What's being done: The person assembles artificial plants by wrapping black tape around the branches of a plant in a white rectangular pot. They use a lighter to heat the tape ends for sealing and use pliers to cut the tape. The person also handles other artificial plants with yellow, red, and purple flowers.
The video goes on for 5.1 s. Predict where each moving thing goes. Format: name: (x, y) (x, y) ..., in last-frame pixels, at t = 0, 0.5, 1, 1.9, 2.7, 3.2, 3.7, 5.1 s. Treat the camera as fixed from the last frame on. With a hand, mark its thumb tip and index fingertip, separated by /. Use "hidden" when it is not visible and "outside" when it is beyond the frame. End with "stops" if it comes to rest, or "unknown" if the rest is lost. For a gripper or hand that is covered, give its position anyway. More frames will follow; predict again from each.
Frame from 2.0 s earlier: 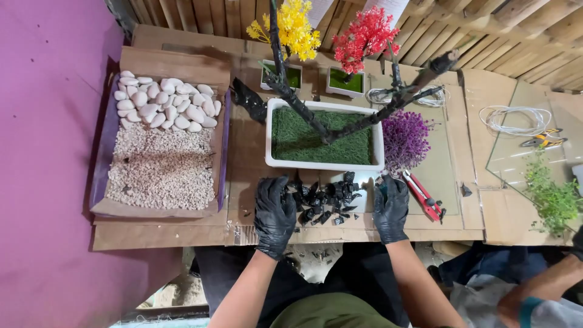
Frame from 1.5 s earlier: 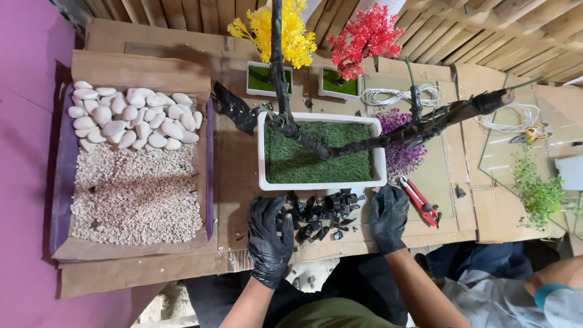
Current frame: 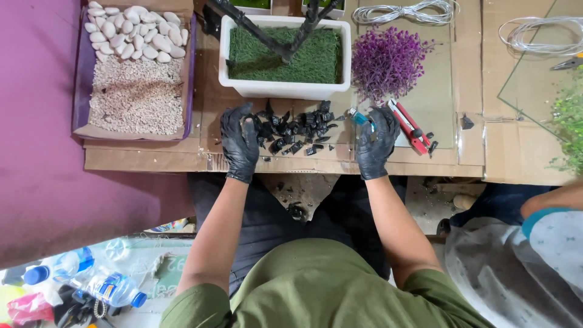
long black tape strip: hidden hidden (295, 128) (318, 106) (305, 89) (351, 143) (386, 72) (330, 129)
left hand: (247, 117)/(250, 107) (235, 125)/(244, 114) (260, 134)/(268, 127) (313, 112)/(306, 88) (145, 92)/(145, 83) (258, 100)/(277, 72) (324, 133)/(329, 133) (324, 128)/(328, 130)
right hand: (367, 121)/(370, 110) (338, 122)/(344, 118) (306, 114)/(312, 115) (325, 109)/(325, 100) (469, 101)/(464, 104) (431, 55)/(414, 57) outside (329, 130)/(329, 120)

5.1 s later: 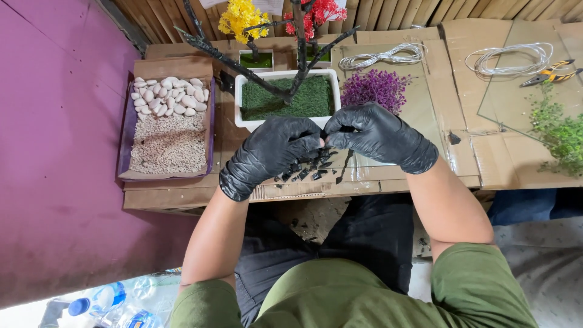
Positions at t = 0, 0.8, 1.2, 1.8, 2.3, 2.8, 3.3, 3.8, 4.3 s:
long black tape strip: (324, 139) (370, 133) (373, 131) (342, 110) (358, 104) (341, 141) (330, 163) (329, 142) (322, 87)
torn black tape strip: hidden (284, 152) (299, 138) (289, 191) stops
left hand: (319, 138)/(323, 140) (312, 92)/(314, 93) (323, 72)/(332, 69) (348, 128)/(356, 116) (312, 137)/(313, 148) (309, 141)/(313, 144) (313, 162)/(316, 162) (302, 130)/(303, 128) (294, 59)/(297, 52)
right hand: (325, 141)/(324, 133) (374, 104)/(373, 96) (370, 95)/(369, 83) (344, 82)/(344, 75) (416, 66)/(418, 66) (417, 113)/(418, 102) (339, 164)/(340, 160) (351, 149)/(351, 149) (342, 105)/(337, 104)

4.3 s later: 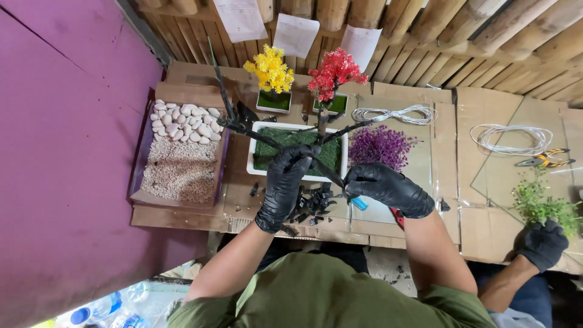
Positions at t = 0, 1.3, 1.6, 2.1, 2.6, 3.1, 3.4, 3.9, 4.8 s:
long black tape strip: (330, 173) (304, 152) (328, 159) (373, 149) (346, 150) (345, 153) (333, 154) (324, 142) (331, 140)
left hand: (310, 152)/(313, 145) (227, 150)/(226, 151) (238, 162)/(227, 151) (369, 163)/(368, 159) (348, 133)/(347, 126) (321, 142)/(320, 135) (328, 142)/(326, 137) (316, 135)/(314, 132) (320, 121)/(315, 113)
right hand: (345, 187)/(340, 183) (373, 149)/(366, 144) (380, 158)/(365, 139) (379, 127)/(367, 113) (342, 162)/(344, 154) (370, 158)/(367, 150) (325, 164)/(324, 125) (329, 143)/(332, 138) (338, 132)/(340, 127)

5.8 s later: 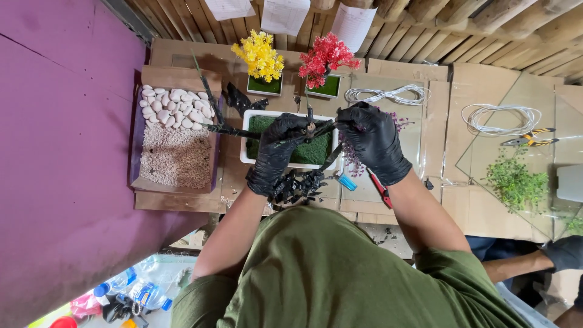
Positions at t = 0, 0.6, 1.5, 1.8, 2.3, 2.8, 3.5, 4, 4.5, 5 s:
long black tape strip: (332, 130) (315, 116) (314, 114) (316, 119) (303, 133) (300, 148) (305, 168) (307, 181) (313, 177) (308, 147)
left hand: (316, 132)/(311, 122) (301, 124)/(299, 108) (303, 132)/(299, 130) (304, 132)/(298, 127) (301, 137)/(290, 138) (294, 161)/(287, 161) (305, 191)/(294, 193) (314, 213)/(304, 216) (315, 209)/(317, 200) (309, 141)/(306, 128)
right hand: (339, 120)/(337, 118) (307, 105)/(307, 102) (320, 142)/(328, 128) (303, 139)/(311, 133) (300, 136)/(310, 134) (305, 143)/(311, 143) (305, 156)/(312, 144) (299, 153)/(311, 144) (310, 152)/(316, 146) (311, 156)/(314, 148)

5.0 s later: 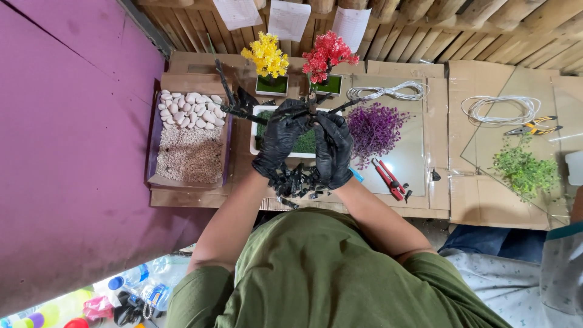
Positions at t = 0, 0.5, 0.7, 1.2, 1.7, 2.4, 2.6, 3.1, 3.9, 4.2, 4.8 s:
long black tape strip: (312, 118) (312, 116) (312, 115) (317, 115) (324, 105) (316, 91) (309, 88) (297, 83) (297, 118) (304, 129) (310, 135)
left hand: (313, 116)/(310, 104) (309, 112)/(311, 101) (314, 116)/(312, 105) (319, 119)/(317, 105) (324, 115)/(315, 101) (319, 112)/(310, 92) (315, 115)/(305, 96) (307, 94)/(288, 94) (285, 123)/(280, 110) (299, 144)/(291, 142) (326, 153)/(314, 153)
right hand: (315, 122)/(318, 115) (310, 128)/(316, 122) (310, 126)/(316, 121) (318, 122)/(322, 115) (326, 107)/(330, 100) (311, 100)/(314, 95) (306, 88)/(306, 87) (284, 85)/(285, 83) (355, 87)/(367, 74) (306, 136)/(322, 121) (308, 129)/(316, 124)

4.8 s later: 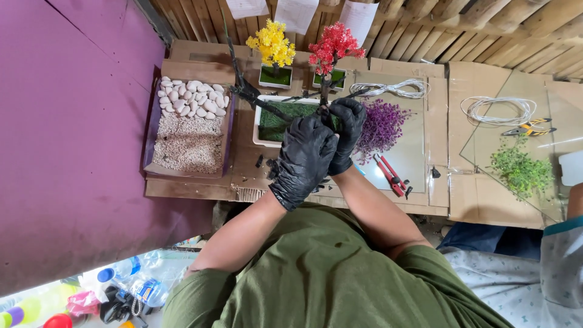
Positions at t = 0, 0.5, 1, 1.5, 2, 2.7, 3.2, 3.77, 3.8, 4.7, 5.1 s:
long black tape strip: (324, 117) (333, 101) (331, 70) (318, 59) (318, 65) (310, 63) (311, 72) (317, 85) (317, 87) (331, 128) (341, 123)
left hand: (342, 134)/(328, 135) (310, 112)/(313, 101) (324, 64)/(317, 72) (321, 76)/(309, 58) (303, 96)/(298, 90) (302, 69)/(300, 70) (303, 86)/(302, 85) (312, 122)/(307, 122) (314, 123)/(309, 124) (339, 151)/(326, 143) (309, 120)/(311, 91)
right hand: (321, 112)/(331, 107) (344, 92)/(351, 88) (333, 67)/(336, 63) (315, 45)/(308, 42) (345, 42)/(351, 30) (359, 89)/(365, 77) (329, 103)/(332, 87) (333, 106)/(330, 97) (331, 105)/(327, 99) (335, 114)/(333, 119) (353, 99)/(350, 104)

